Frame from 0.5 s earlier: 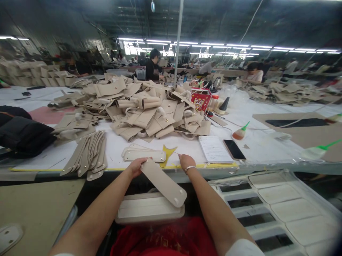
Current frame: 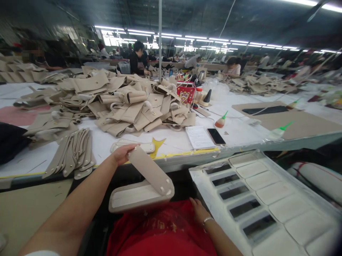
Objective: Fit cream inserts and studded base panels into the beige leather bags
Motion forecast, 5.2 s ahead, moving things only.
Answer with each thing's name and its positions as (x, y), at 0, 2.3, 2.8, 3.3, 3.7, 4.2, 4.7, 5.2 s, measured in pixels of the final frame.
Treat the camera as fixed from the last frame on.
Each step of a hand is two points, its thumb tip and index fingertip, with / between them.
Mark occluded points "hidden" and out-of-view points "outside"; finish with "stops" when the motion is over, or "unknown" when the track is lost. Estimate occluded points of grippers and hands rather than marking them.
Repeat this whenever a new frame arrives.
studded beige base panel: (151, 171) (138, 193) (140, 193) stops
right hand: (196, 212)/(191, 200) (170, 184)/(173, 189) (170, 183)/(174, 189) (169, 184)/(173, 189) (167, 183)/(173, 190) stops

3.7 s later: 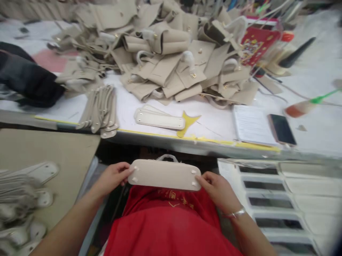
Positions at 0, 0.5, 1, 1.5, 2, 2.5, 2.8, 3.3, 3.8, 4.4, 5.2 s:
left hand: (134, 170)/(133, 173) (128, 163)/(126, 170) (131, 164)/(128, 171) (132, 167)/(127, 170) (193, 195)/(198, 169) (197, 191)/(197, 172) (195, 194)/(197, 169) (195, 190)/(197, 168) (195, 190)/(199, 169) (198, 190)/(198, 171) (197, 190)/(196, 171)

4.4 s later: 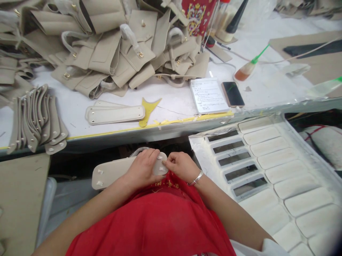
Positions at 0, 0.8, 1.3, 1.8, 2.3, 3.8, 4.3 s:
studded beige base panel: (129, 171) (127, 171) (130, 170) (125, 170) (121, 172) (118, 172) (118, 173)
left hand: (164, 174)/(162, 155) (163, 173)/(160, 156) (117, 163)/(109, 153) (86, 176)/(83, 186) (83, 176)/(79, 187) (88, 178)/(85, 187) (87, 178)/(85, 186)
right hand: (164, 162)/(169, 167) (163, 163)/(171, 167) (160, 163)/(169, 164) (152, 162)/(159, 160) (147, 162)/(156, 159) (112, 187)/(112, 162) (94, 190)/(94, 166)

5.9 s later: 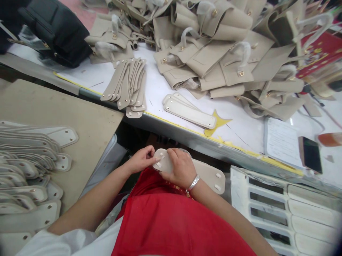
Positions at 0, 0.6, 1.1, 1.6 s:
right hand: (162, 171)/(167, 152) (158, 169)/(164, 151) (162, 172)/(169, 149) (185, 164)/(188, 159)

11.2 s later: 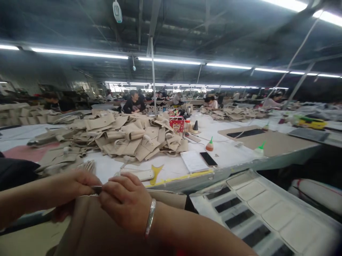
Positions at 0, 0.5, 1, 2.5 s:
beige leather bag with handle: (99, 228) outside outside (114, 250)
right hand: (103, 206)/(101, 195) outside/(119, 251) outside unknown

